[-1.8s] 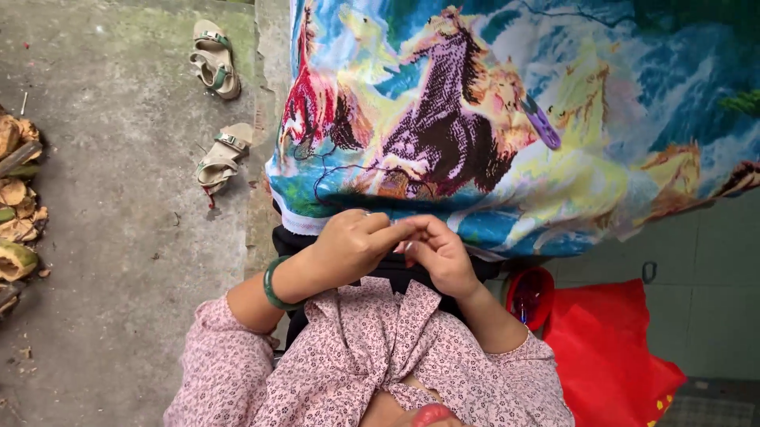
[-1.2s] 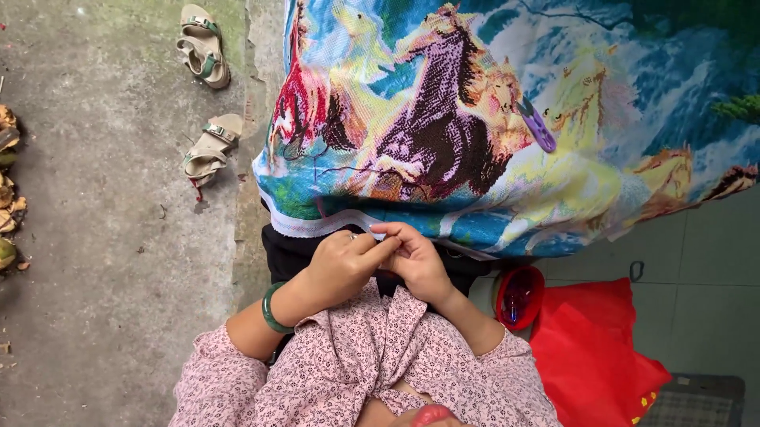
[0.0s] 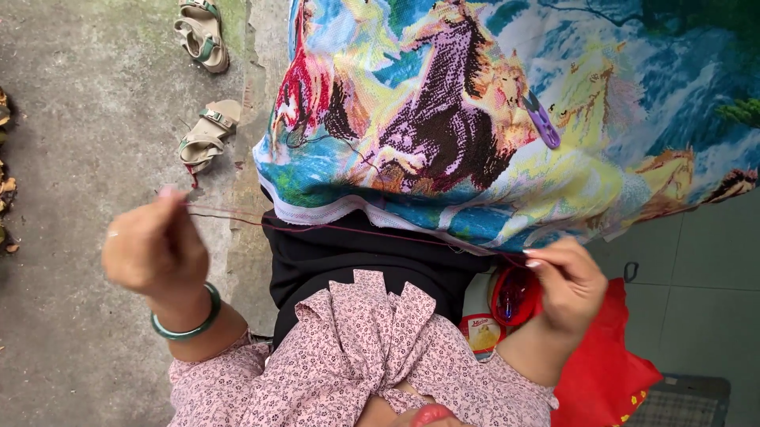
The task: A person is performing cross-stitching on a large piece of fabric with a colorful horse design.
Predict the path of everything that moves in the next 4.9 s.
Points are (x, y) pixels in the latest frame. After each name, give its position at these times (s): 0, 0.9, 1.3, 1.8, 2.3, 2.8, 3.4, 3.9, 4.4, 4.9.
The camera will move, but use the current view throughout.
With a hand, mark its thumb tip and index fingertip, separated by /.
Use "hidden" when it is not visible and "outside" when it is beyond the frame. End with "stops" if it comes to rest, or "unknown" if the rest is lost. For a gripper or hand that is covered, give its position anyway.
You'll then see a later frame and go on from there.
dark red embroidery floss: (344, 229) (353, 196) (397, 224) (401, 218) (384, 200) (368, 184) (362, 156) stops
left hand: (170, 188)/(180, 197) (263, 201)/(220, 167) (403, 235)/(411, 199) (403, 227)/(412, 183) (368, 210)/(370, 211) (355, 194)/(358, 192) (377, 168)/(385, 170) (382, 170)/(387, 174) (383, 176)/(390, 180) (380, 180)/(386, 185)
right hand: (529, 260)/(532, 253) (498, 224)/(496, 216) (410, 219)/(400, 216) (407, 210)/(404, 210) (502, 65)/(509, 64) (630, 44)/(650, 42) (421, 137)/(414, 130) (389, 173)/(388, 167) (393, 178)/(392, 173) (393, 183)/(393, 176)

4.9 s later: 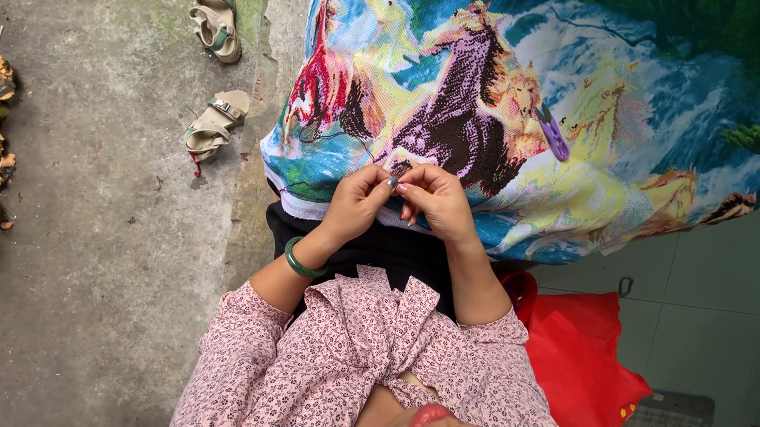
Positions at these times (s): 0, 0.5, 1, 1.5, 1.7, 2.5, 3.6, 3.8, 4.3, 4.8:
right hand: (402, 188)/(402, 182) (402, 189)/(402, 184) (402, 189)/(402, 184) (402, 187)/(402, 184) (403, 188)/(402, 184) (404, 189)/(403, 185) (404, 188)/(403, 186) (405, 188)/(406, 186) (406, 190)/(407, 187) (401, 201)/(401, 198)

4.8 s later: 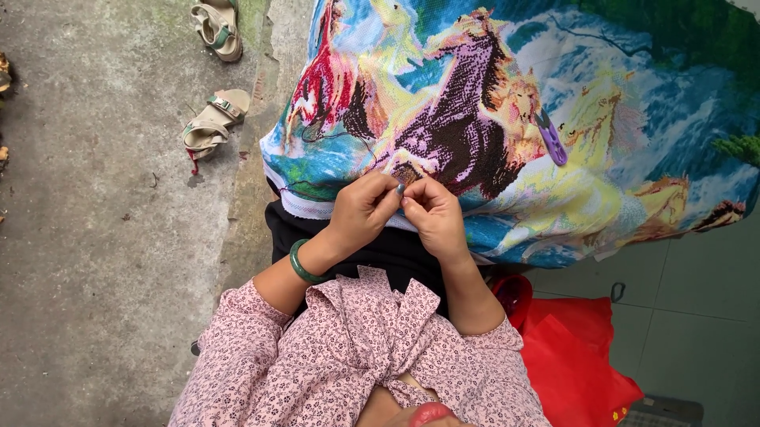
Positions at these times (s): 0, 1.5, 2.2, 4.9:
dark red embroidery floss: (374, 159) (374, 159) (378, 155) (355, 136)
left hand: (399, 186)/(402, 192) (397, 186)/(399, 190) (387, 171)/(394, 178) (347, 137)/(352, 129)
right hand: (403, 202)/(403, 199) (409, 185)/(404, 188) (424, 178)/(420, 173) (638, 223)/(669, 212)

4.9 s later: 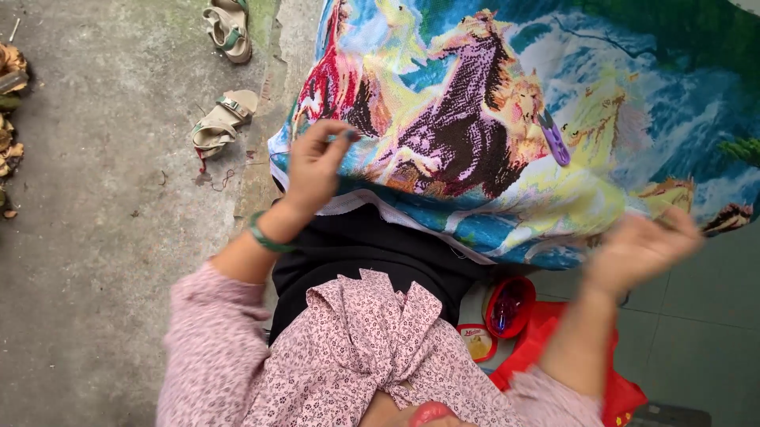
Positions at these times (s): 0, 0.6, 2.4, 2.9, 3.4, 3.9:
dark red embroidery floss: (356, 138) (299, 149) (359, 199) (173, 193) (185, 143) (293, 160)
thin dark red thread strand: hidden hidden hidden (358, 235) (360, 219) (421, 160)
left hand: (347, 138)/(352, 130) (401, 150)/(406, 148) (420, 226)/(425, 226) (155, 196)/(171, 191) (174, 147)/(179, 145) (405, 153)/(411, 153)
right hand: (641, 224)/(672, 213) (417, 166)/(414, 158) (523, 171)/(522, 173) unknown

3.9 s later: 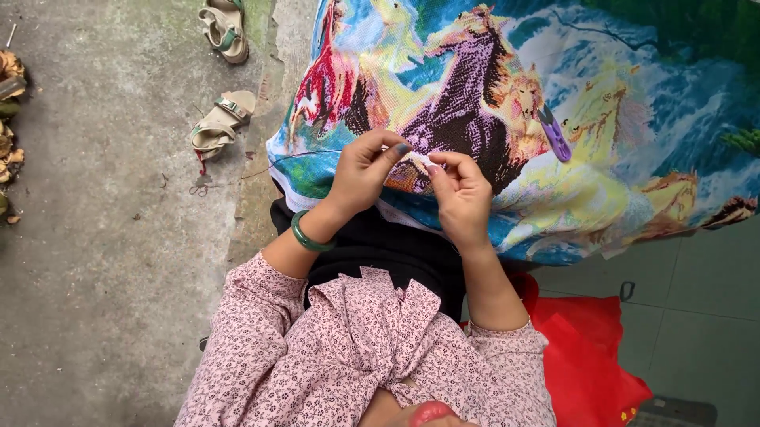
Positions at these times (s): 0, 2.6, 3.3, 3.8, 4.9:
dark red embroidery floss: (291, 157) (567, 47) (556, 38) stops
thin dark red thread strand: (420, 155) (622, 217) (451, 147) (438, 196) (404, 231)
small sewing needle: hidden hidden (443, 175) (432, 151) (415, 149)
left hand: (403, 148)/(410, 148) outside/(522, 13) (440, 176)/(438, 177) (426, 148)/(427, 152) (411, 146)/(412, 146)
right hand: (432, 167)/(432, 156) (644, 228)/(652, 230) (464, 101)/(452, 113) (444, 201)/(436, 202) (408, 232)/(403, 237)

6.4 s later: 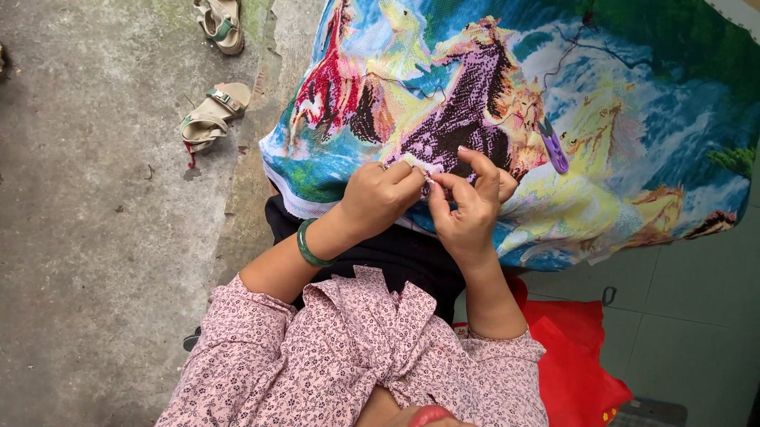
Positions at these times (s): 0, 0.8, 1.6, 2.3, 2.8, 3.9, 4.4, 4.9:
thin dark red thread strand: (427, 177) (432, 181) (429, 178) (431, 179) (434, 180) (380, 183) (534, 295) (172, 109)
small sewing needle: (425, 176) (430, 179) (427, 175) (429, 177) (431, 179) hidden hidden (46, 48)
left hand: (427, 176)/(417, 177) (430, 183)/(428, 180) (425, 173)/(424, 174) (430, 178)/(425, 175) (430, 183)/(425, 178) (285, 94)/(266, 87) unknown
right hand: (432, 178)/(433, 176) (437, 180)/(437, 183) (430, 184)/(433, 178) (432, 182)/(434, 181) (436, 184)/(436, 183) (463, 240)/(462, 240) (592, 309)/(592, 304) (600, 332)/(608, 329)

